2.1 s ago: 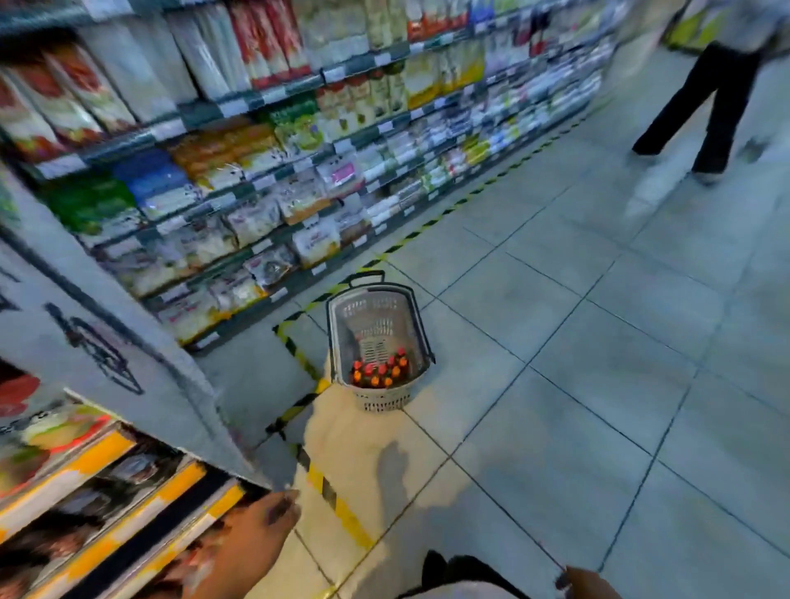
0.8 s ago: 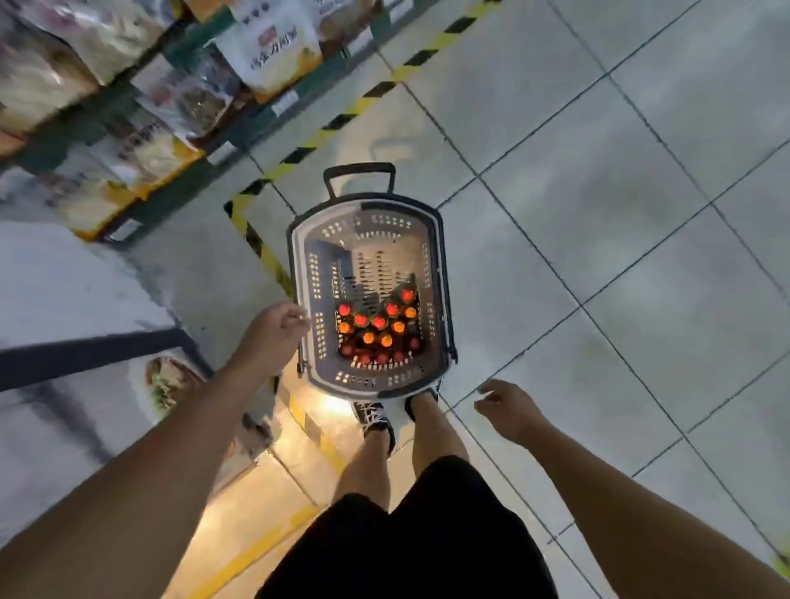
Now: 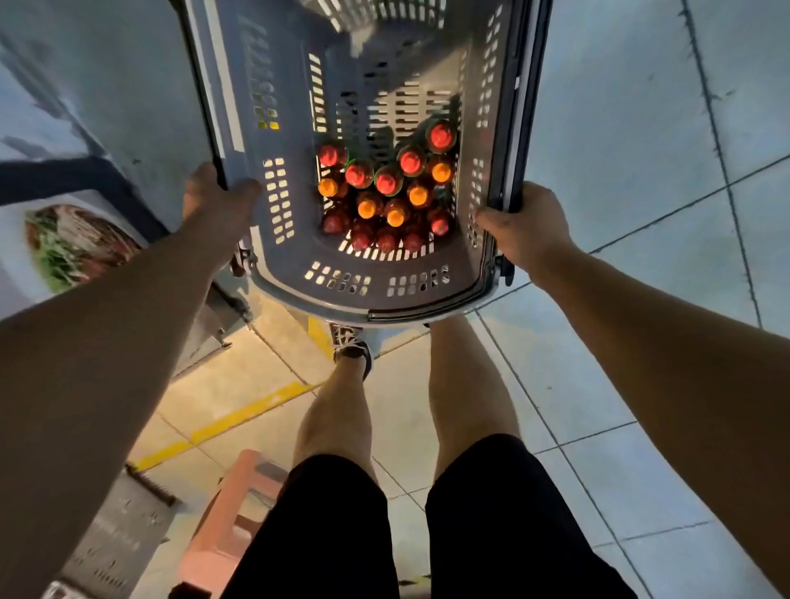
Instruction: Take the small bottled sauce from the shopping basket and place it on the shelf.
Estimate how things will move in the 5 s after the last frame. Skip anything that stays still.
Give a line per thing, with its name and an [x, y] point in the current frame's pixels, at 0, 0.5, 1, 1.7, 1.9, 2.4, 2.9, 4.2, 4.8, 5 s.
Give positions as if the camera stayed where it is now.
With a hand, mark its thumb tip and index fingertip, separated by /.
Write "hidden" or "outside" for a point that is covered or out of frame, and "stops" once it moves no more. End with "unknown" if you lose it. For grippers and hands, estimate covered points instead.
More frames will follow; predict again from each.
gray shopping basket: [370, 124] [411, 216] [413, 457] [326, 557] [288, 561] [254, 582] [265, 509] [279, 505] [280, 507] [278, 512]
left hand: [256, 180]/[250, 174] [287, 272]/[278, 260] [285, 468]/[275, 454] [230, 534]/[229, 515] [192, 545]/[191, 525] [164, 578]/[164, 558] [197, 490]/[197, 478] [204, 499]/[210, 482] [202, 502]/[209, 482] [213, 501]/[211, 482]
right hand: [479, 216]/[485, 218] [523, 335]/[532, 326] [502, 576]/[505, 575] outside outside outside [310, 558]/[314, 554] [346, 510]/[359, 513] [354, 501]/[367, 505] [348, 508]/[359, 515]

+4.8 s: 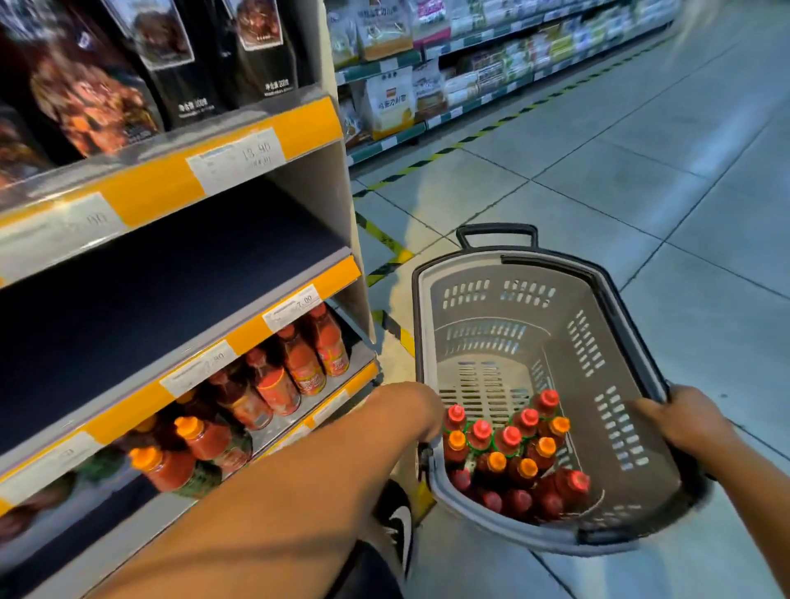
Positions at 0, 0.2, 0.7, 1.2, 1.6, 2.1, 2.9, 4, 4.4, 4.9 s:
gray shopping basket: [537, 389] [534, 400] [519, 478] [503, 488] [477, 381] stops
red-capped sauce bottle with green label: [454, 420] [454, 420] [454, 420] [438, 512] hidden hidden [456, 371] outside outside [62, 565]
red-capped sauce bottle with green label: [480, 436] [480, 436] [480, 436] [480, 436] [475, 535] [487, 521] [514, 486] [88, 502] [136, 509] [130, 523]
left hand: [414, 420]/[411, 415] [415, 465]/[405, 441] [414, 565]/[404, 558] [467, 494]/[463, 491] [456, 512]/[457, 494] [457, 529]/[454, 500] [442, 419]/[428, 409] outside outside outside
right hand: [627, 401]/[649, 411] [626, 405]/[650, 412] [633, 467]/[655, 467] [604, 462]/[611, 430] [484, 533]/[479, 513] [484, 535]/[474, 513] [514, 546]/[517, 523] outside [57, 554]/[63, 546] [73, 547]/[75, 538]

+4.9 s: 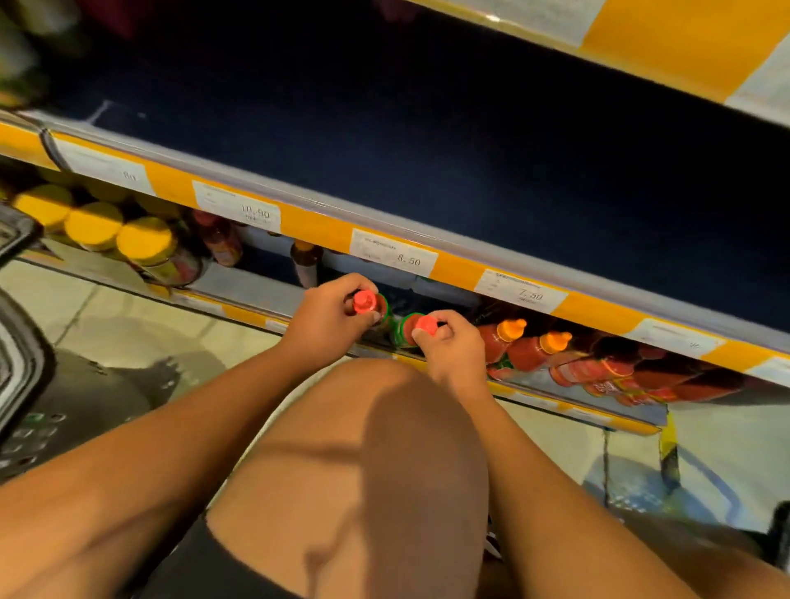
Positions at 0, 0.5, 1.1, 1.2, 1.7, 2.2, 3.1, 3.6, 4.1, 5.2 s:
red-capped sauce bottle with green label: [372, 312] [398, 306] [417, 298] [422, 300] [424, 302] [425, 299] stops
red-capped sauce bottle with green label: [413, 330] [441, 324] [449, 306] [453, 305] [449, 307] [455, 304] hidden hidden hidden hidden
left hand: [378, 318]/[376, 300] [404, 301]/[397, 301] [420, 295]/[416, 289] [426, 293]/[423, 292] [432, 287]/[422, 294] [417, 298]/[412, 296] [512, 345]/[506, 325] [518, 350]/[528, 303] [574, 396]/[588, 379] outside
right hand: [417, 330]/[423, 325] [440, 313]/[452, 336] [447, 305]/[453, 316] [451, 307]/[459, 311] [460, 321]/[456, 314] [452, 316]/[449, 317] [542, 346]/[548, 352] [565, 346]/[588, 345] [689, 413]/[706, 411] outside

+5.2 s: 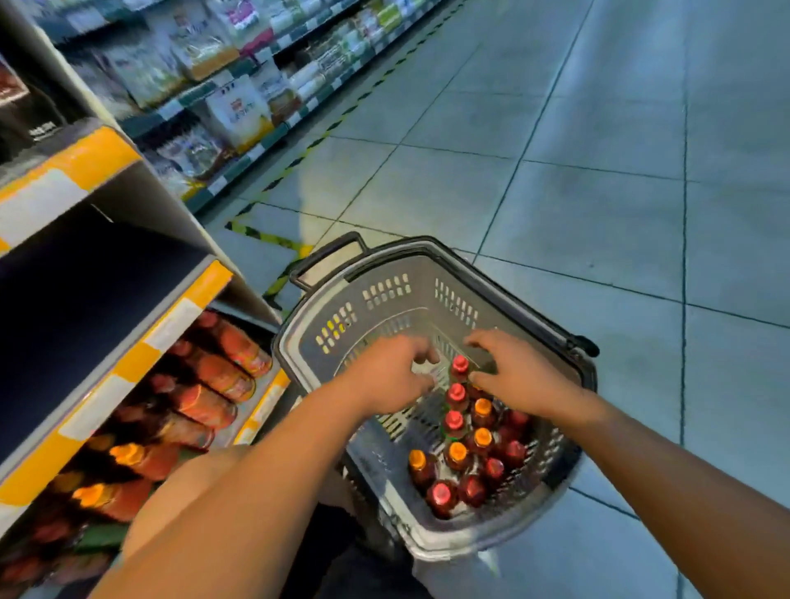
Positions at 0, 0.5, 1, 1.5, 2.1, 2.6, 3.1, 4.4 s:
red-capped sauce bottle with green label: [454, 425] [454, 425] hidden hidden hidden [234, 353] outside outside
red-capped sauce bottle with green label: [457, 396] [457, 396] [452, 389] [454, 404] [444, 393] [352, 348] outside [56, 567]
left hand: [433, 379]/[432, 362] [429, 406]/[433, 402] [448, 432]/[459, 418] [436, 433]/[445, 413] [400, 388]/[406, 374] [230, 370]/[212, 345] outside outside
right hand: [472, 379]/[465, 344] [465, 387]/[458, 378] [461, 392]/[452, 385] [460, 416]/[444, 405] [451, 411]/[435, 396] [376, 341]/[374, 329] outside [69, 554]/[67, 549]

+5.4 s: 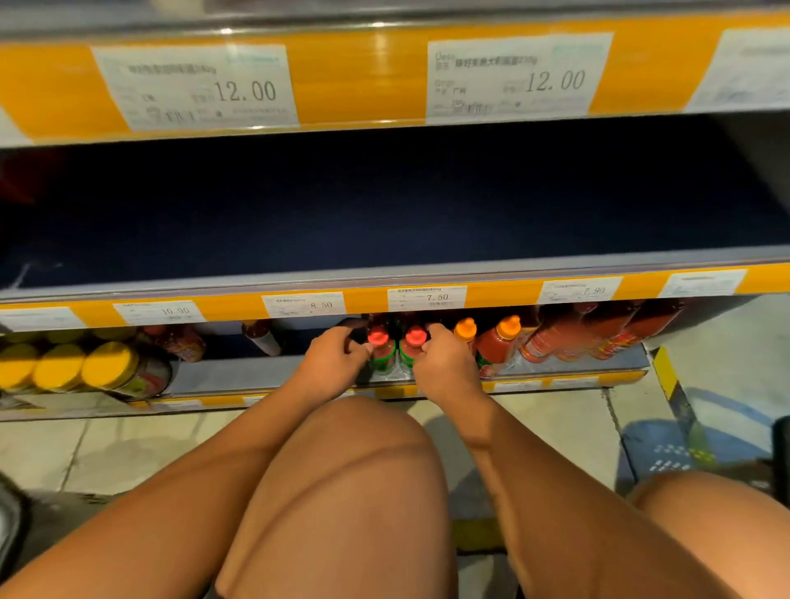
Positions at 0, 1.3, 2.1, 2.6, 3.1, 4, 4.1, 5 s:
red-capped sauce bottle with green label: outside outside outside outside outside hidden hidden [625, 371]
orange-capped sauce bottle: hidden outside outside hidden hidden outside outside [5, 431]
left hand: [368, 346]/[363, 349] outside outside outside outside outside outside [12, 438]/outside
right hand: [425, 352]/[424, 340] outside outside outside outside unknown

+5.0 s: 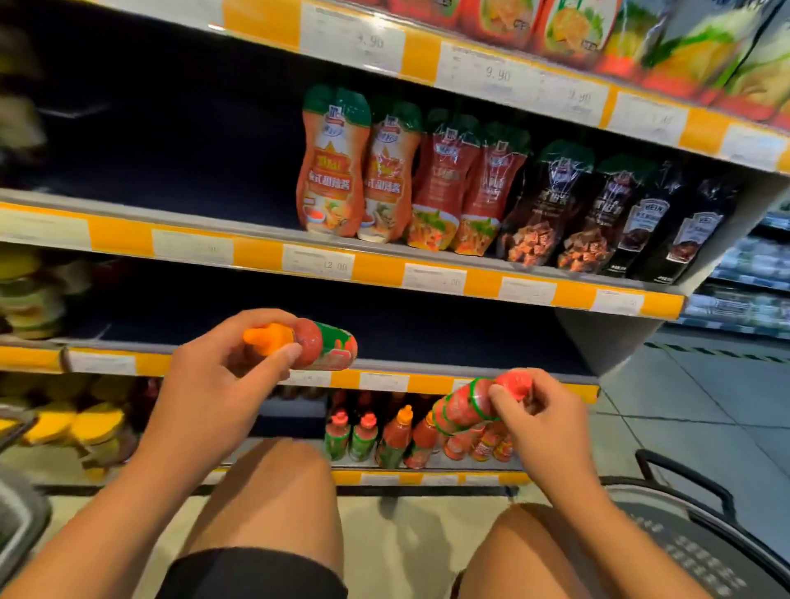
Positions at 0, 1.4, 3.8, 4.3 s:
red-capped sauce bottle with green label: [479, 401] [312, 426] [305, 434] [307, 419]
orange-capped sauce bottle: [309, 343] [255, 425] hidden [291, 395]
left hand: [296, 351]/[295, 324] [260, 424]/[255, 413] unknown
right hand: [496, 395]/[500, 400] [324, 430]/[321, 417] [313, 427]/[319, 418] [320, 406]/[326, 396]

